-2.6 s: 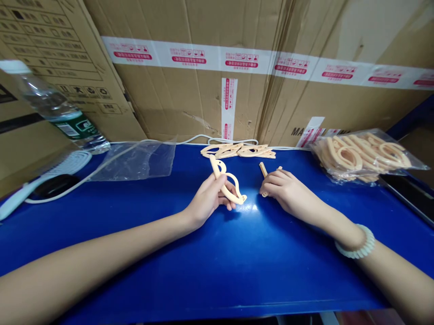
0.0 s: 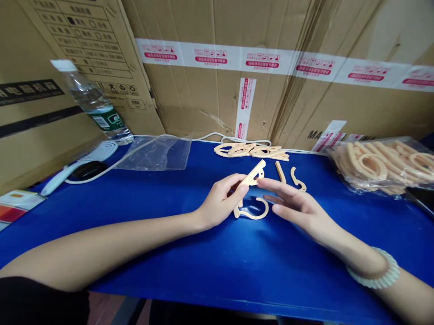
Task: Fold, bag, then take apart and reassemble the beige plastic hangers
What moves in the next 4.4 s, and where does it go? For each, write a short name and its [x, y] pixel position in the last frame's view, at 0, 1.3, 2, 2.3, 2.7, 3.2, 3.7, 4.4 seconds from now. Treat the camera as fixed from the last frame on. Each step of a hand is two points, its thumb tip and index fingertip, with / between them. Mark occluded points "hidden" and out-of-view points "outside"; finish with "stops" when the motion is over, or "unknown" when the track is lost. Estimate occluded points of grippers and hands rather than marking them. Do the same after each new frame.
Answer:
beige curved hanger arm: [242, 188] [251, 200] [238, 190] [222, 194] [231, 192] [240, 199] [242, 180] [235, 203]
beige hanger hook: [262, 213] [239, 226] [238, 211] [242, 195] [251, 189] [255, 187] [274, 186] [275, 192]
beige hanger end piece: [255, 176] [281, 223] [303, 177] [293, 177] stops
left hand: [250, 184]/[256, 181] [255, 205]/[241, 207] [248, 184]/[246, 197] [236, 171]/[237, 175] [238, 171]/[235, 174] [249, 179]/[242, 179] [254, 206]/[262, 197] [258, 216]/[254, 217]
right hand: [272, 206]/[259, 182] [263, 208]/[274, 227] [297, 176]/[288, 176] [298, 180]/[290, 183] [291, 186]/[276, 180] [259, 221]/[251, 210] [264, 212]/[263, 208] [262, 221]/[267, 216]

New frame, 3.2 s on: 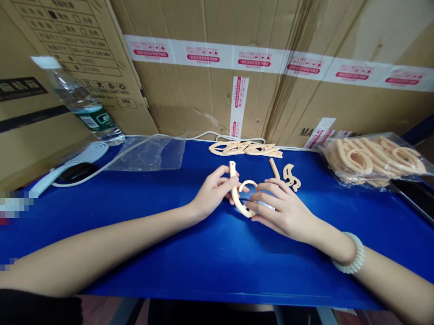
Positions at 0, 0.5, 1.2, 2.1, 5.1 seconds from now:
beige curved hanger arm: [236, 196] [237, 177] [231, 200] [230, 184] [227, 175]
beige hanger hook: [250, 184] [269, 182] [269, 188] [258, 176] [256, 175]
left hand: [243, 176]/[237, 177] [249, 202]/[257, 192] [254, 211]/[249, 213] [243, 200]/[251, 203] unknown
right hand: [254, 216]/[247, 206] [258, 208]/[258, 203] [257, 216]/[262, 212] [260, 198]/[255, 197] [290, 181]/[284, 178]

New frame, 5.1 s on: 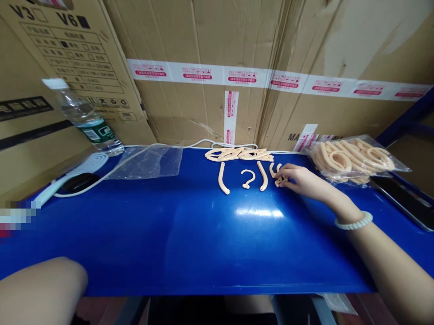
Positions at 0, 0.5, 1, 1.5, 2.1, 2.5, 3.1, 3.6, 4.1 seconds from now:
beige curved hanger arm: hidden hidden hidden hidden hidden [249, 154] [239, 194] [231, 204] [220, 190]
beige curved hanger arm: hidden hidden hidden hidden hidden hidden [249, 211] [253, 213] [250, 199]
beige hanger hook: hidden hidden hidden hidden hidden hidden [245, 202] [245, 204] [231, 191]
beige hanger end piece: hidden hidden hidden hidden hidden hidden [264, 191] [264, 188] [277, 159]
beige hanger end piece: hidden hidden hidden hidden hidden hidden [257, 186] [246, 186] [229, 172]
right hand: [280, 181]/[274, 179] [283, 170]/[280, 172] [282, 171]/[278, 173] [282, 171]/[279, 173] [282, 171]/[278, 173] [283, 170]/[279, 172] [254, 193]/[255, 196] [255, 194]/[260, 201] [268, 177]/[272, 180]

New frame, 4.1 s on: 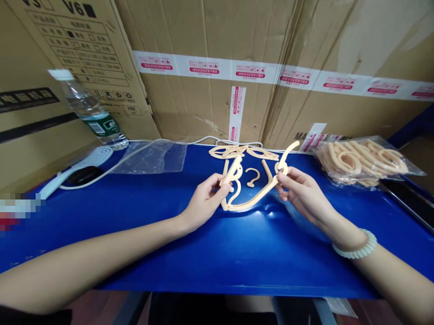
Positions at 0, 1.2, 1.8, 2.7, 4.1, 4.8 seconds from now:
beige curved hanger arm: [225, 188] [215, 236] [211, 228] [220, 221] [232, 200] [229, 198]
beige curved hanger arm: [256, 199] [230, 225] [227, 215] [238, 220] [267, 185] [279, 188]
beige hanger hook: [237, 190] hidden hidden [231, 211] [243, 197] [241, 193]
beige hanger end piece: [285, 158] [280, 215] [308, 175] [278, 172] stops
beige hanger end piece: [235, 170] [240, 225] [238, 214] [228, 197] [233, 181] [227, 179]
left hand: [231, 184]/[230, 188] [247, 210]/[242, 223] [248, 199]/[245, 217] [239, 185]/[242, 192] [240, 194]/[240, 206] [238, 186]/[235, 202]
right hand: [276, 176]/[280, 180] [264, 208]/[253, 214] [288, 175]/[278, 178] [291, 175]/[286, 166] [254, 207]/[254, 210] [254, 207]/[258, 214]

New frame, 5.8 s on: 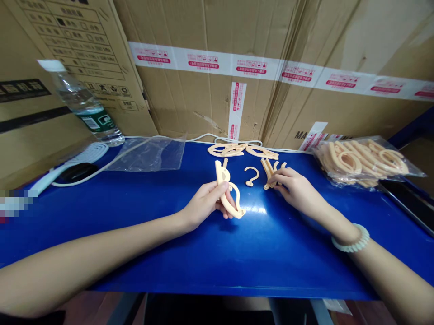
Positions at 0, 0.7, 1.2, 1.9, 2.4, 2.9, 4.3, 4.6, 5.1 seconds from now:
beige curved hanger arm: [224, 196] [227, 198] [232, 200] [230, 193] [236, 184] [239, 207] [216, 203] [218, 204] [222, 201]
beige hanger hook: [236, 191] [239, 192] [246, 198] [253, 217] [233, 206] [224, 225] [225, 216] [236, 206] [242, 198]
beige hanger end piece: [224, 175] [227, 176] [242, 179] [243, 179] [267, 189] [270, 225] [294, 174] [284, 174] [281, 175]
left hand: [234, 181]/[231, 200] [238, 186]/[235, 198] [240, 195]/[243, 190] [238, 192]/[243, 190] [230, 188]/[239, 184] [236, 205]/[235, 206] [234, 186]/[233, 197] [229, 181]/[230, 187] [229, 180]/[227, 183]
right hand: [275, 183]/[267, 185] [268, 195]/[253, 185] [263, 207]/[243, 201] [263, 218]/[248, 186] [266, 188]/[259, 178] [251, 209]/[247, 218] [293, 161]/[286, 169] [290, 172]/[277, 173] [286, 175]/[273, 172]

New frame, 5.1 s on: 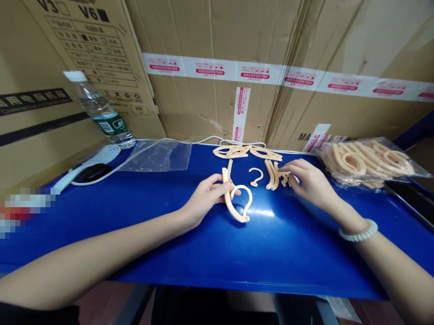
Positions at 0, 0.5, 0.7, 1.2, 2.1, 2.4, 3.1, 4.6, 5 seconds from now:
beige curved hanger arm: [229, 200] [238, 199] [240, 196] [229, 198] [217, 179] [224, 173] [228, 173] stops
beige hanger hook: [247, 198] [260, 184] [269, 186] [266, 196] [266, 194] [263, 192] [258, 176] [260, 179] [260, 179]
beige hanger end piece: [285, 176] [285, 176] [286, 176] [286, 176] [286, 176] [286, 176] hidden [297, 180] [298, 181]
left hand: [235, 180]/[233, 183] [239, 182]/[236, 179] [233, 184]/[224, 161] [252, 218]/[244, 219] [236, 194]/[237, 198] [229, 183]/[231, 185] [237, 191]/[239, 188] stops
right hand: [290, 176]/[277, 173] [258, 217]/[254, 209] [258, 219]/[257, 210] [251, 227]/[256, 222] [260, 205]/[259, 201] [260, 205]/[257, 200] [254, 186]/[250, 184] [295, 191]/[287, 184] [296, 192]/[290, 185]

